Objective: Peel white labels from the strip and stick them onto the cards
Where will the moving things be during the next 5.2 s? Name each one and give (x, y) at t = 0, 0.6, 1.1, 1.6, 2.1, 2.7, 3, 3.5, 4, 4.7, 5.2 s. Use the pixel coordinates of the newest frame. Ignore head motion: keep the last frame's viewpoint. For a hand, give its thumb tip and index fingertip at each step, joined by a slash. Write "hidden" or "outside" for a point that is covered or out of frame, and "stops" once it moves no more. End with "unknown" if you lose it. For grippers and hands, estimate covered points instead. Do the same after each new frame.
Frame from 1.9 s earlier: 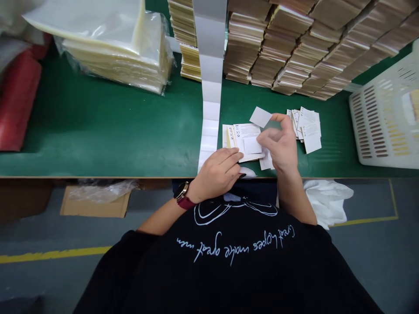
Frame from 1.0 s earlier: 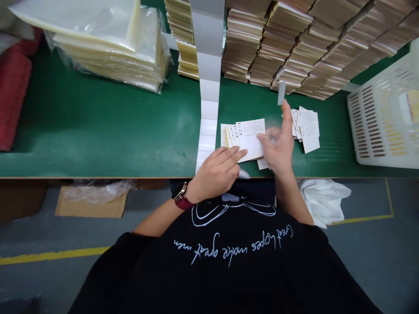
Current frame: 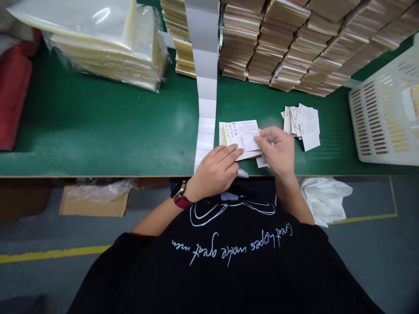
long white label strip: (207, 107) (207, 108) (206, 107) (206, 107) (210, 109) (195, 69) (190, 38) (201, 92) (209, 97) (204, 99) (204, 108)
white adhesive label: (250, 141) (247, 146) (250, 144) (275, 143) (284, 156) hidden hidden hidden hidden hidden hidden
white adhesive label: hidden hidden hidden hidden hidden (238, 180) (250, 160) (281, 109) (264, 117) (273, 104) (258, 104)
white adhesive label: hidden hidden hidden hidden hidden hidden hidden (241, 172) (243, 168) (260, 143) (250, 143)
white printed card: (245, 138) (245, 138) (246, 138) (272, 135) (282, 151) (279, 153) stops
left hand: (237, 169)/(235, 170) (237, 169)/(236, 169) (236, 170)/(235, 170) (238, 172)/(232, 173) (235, 167)/(223, 173) (227, 179)/(234, 173) (233, 176)/(218, 185) (247, 186)/(236, 158) (240, 166)/(225, 177) (239, 174)/(235, 175) (239, 173)/(238, 171)
right hand: (255, 136)/(257, 139) (251, 139)/(253, 141) (252, 135)/(261, 139) (281, 135)/(282, 138) (274, 155)/(281, 139) (245, 176)/(245, 172) unknown

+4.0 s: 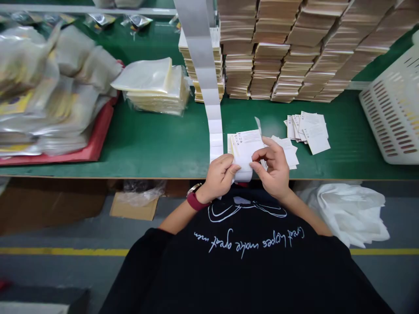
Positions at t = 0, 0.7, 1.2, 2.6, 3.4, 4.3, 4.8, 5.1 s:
long white label strip: (214, 115) (213, 117) (214, 123) stops
white adhesive label: (258, 125) (268, 114) (257, 116) (307, 116) (251, 150) (255, 151) (282, 154) hidden
white adhesive label: (244, 167) (261, 148) (254, 148) (282, 157) hidden hidden hidden hidden
white printed card: (249, 146) (249, 146) (249, 146) (279, 152) (268, 159) (268, 159) hidden hidden
white printed card: hidden hidden hidden (247, 145) (247, 145) (251, 144) (276, 149) (280, 150)
left hand: (240, 165)/(230, 175) (243, 174)/(241, 176) (244, 175)/(244, 173) (245, 174)/(244, 175) (243, 173)/(242, 175) (242, 174)/(243, 176) (236, 175)/(234, 178) (232, 164)/(235, 163)
right hand: (253, 163)/(262, 139) (269, 137)/(278, 119) (257, 141)/(263, 120) (288, 149)/(302, 124) (255, 141)/(257, 144) (256, 144)/(262, 147) (280, 156)/(285, 145) (250, 175)/(247, 172)

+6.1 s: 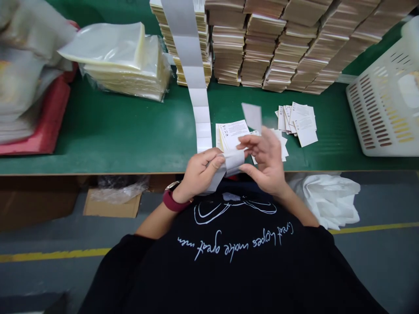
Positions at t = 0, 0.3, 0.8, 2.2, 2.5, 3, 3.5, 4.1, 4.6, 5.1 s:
long white label strip: (201, 113) (200, 113) (200, 113) (201, 112) (201, 113) (200, 112) (201, 112) (202, 113) (201, 114) (199, 96)
white adhesive label: (252, 116) (246, 118) (249, 121) (250, 95) (263, 90) (276, 123) (241, 141) (241, 144) (260, 144) hidden
white adhesive label: hidden (235, 161) (234, 163) (239, 142) (247, 141) (268, 149) hidden hidden hidden hidden
white printed card: (236, 136) (236, 136) (236, 136) (236, 136) (243, 133) (264, 144) (258, 154) (258, 154) (258, 154) hidden
white printed card: hidden hidden hidden hidden hidden (235, 135) (235, 135) (235, 135) (255, 134) (272, 140)
left hand: (226, 157)/(223, 168) (234, 165)/(227, 148) (232, 161)/(224, 171) (235, 167)/(229, 169) (236, 169)/(229, 169) (237, 168)/(229, 168) (236, 168)/(229, 169) (236, 167)/(230, 168) (235, 168)/(225, 171) (230, 164)/(231, 160)
right hand: (244, 167)/(262, 127) (239, 163)/(252, 132) (242, 159)/(256, 130) (240, 136)/(250, 104) (248, 132)/(262, 99) (272, 138)/(279, 124) (245, 134)/(247, 136) (242, 137)/(251, 125) (261, 136)/(265, 128) (246, 166)/(246, 164)

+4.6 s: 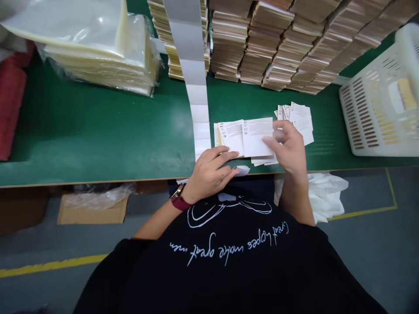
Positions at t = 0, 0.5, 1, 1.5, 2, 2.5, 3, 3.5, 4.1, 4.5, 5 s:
long white label strip: (200, 113) (200, 95) (204, 56) (206, 90) (207, 98) (199, 96) (198, 97) (200, 107) (200, 110) stops
white adhesive label: hidden (242, 168) (283, 160) (266, 117) (262, 121) (298, 115) (249, 102) (246, 100) (275, 87) (296, 89) (276, 127)
white adhesive label: hidden hidden hidden (247, 168) (243, 173) (263, 158) (240, 140) (237, 144) (246, 143) (258, 146) (270, 152)
white printed card: (258, 137) (277, 143) (277, 143) (277, 143) (277, 143) (277, 143) (277, 143) hidden hidden hidden hidden
white printed card: (233, 139) (233, 139) (233, 139) (233, 139) (233, 139) (233, 139) (233, 139) (233, 139) (243, 136) (255, 138) (267, 145)
left hand: (237, 172)/(226, 175) (234, 169)/(234, 165) (230, 164)/(232, 169) (250, 177)/(247, 156) (242, 164)/(221, 180) (247, 181)/(232, 187) (235, 170)/(230, 171) (234, 169)/(228, 171) (235, 171)/(228, 172) stops
right hand: (263, 138)/(267, 130) (250, 170)/(250, 168) (272, 177)/(288, 173) (251, 168)/(267, 132) (251, 167)/(266, 135) (280, 149)/(307, 127) (244, 129)/(256, 108) (243, 133)/(246, 110) (254, 134)/(267, 102) (268, 136)/(295, 101) (275, 135)/(276, 126)

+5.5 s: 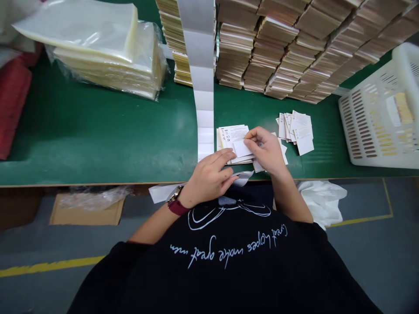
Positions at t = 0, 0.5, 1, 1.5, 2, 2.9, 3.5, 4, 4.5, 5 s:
long white label strip: (205, 118) (205, 118) (205, 118) (207, 117) (212, 106) (226, 75) (203, 100) (202, 102) (202, 104) (203, 108)
white adhesive label: (242, 148) (243, 150) (253, 147) hidden hidden hidden hidden hidden hidden hidden
white adhesive label: hidden hidden hidden (245, 170) (245, 165) (247, 151) (254, 109) (238, 112) (254, 101) (288, 103)
white adhesive label: hidden hidden hidden hidden hidden (248, 179) (248, 147) (238, 144) (242, 147) (268, 154)
white printed card: (237, 140) (237, 140) (250, 141) (271, 148) (271, 148) (271, 148) (271, 148) (271, 148) hidden hidden
white printed card: hidden hidden (235, 139) (235, 139) (235, 139) (235, 139) (235, 139) (235, 139) (239, 139) (265, 146)
left hand: (236, 178)/(229, 177) (235, 176)/(228, 178) (236, 178)/(227, 180) (235, 176)/(235, 170) unknown
right hand: (247, 142)/(247, 143) (243, 143)/(252, 133) (262, 138)/(260, 143) (251, 169)/(251, 167) (261, 191)/(268, 165) (261, 173)/(259, 165) (252, 140)/(258, 118) (244, 138)/(241, 120) (244, 137)/(255, 109) (271, 146)/(283, 115)

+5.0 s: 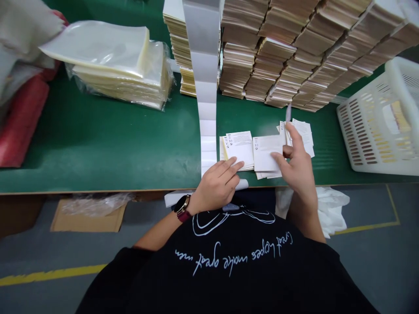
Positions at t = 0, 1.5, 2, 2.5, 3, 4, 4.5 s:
long white label strip: (208, 118) (207, 116) (208, 113) (203, 69) (197, 32) (212, 114) (207, 112)
white adhesive label: (288, 113) (248, 155) (280, 152) hidden hidden hidden hidden
white adhesive label: hidden hidden hidden (243, 186) (271, 163) (259, 144) (269, 129)
white adhesive label: hidden hidden hidden hidden hidden (244, 183) (255, 157)
white printed card: (267, 154) (267, 168) (267, 168) hidden hidden hidden hidden
white printed card: (240, 149) (244, 148) (278, 143) (279, 171) stops
left hand: (233, 181)/(237, 181) (234, 182)/(237, 182) (228, 179)/(230, 184) (229, 182)/(235, 182) (228, 185)/(224, 188) (245, 175)/(231, 187) (235, 182)/(230, 188)
right hand: (273, 153)/(284, 124) (248, 147)/(256, 149) (276, 141)/(276, 133) (248, 183)/(244, 177) (263, 187)/(264, 178) (252, 178)/(263, 158) (265, 152)/(278, 136)

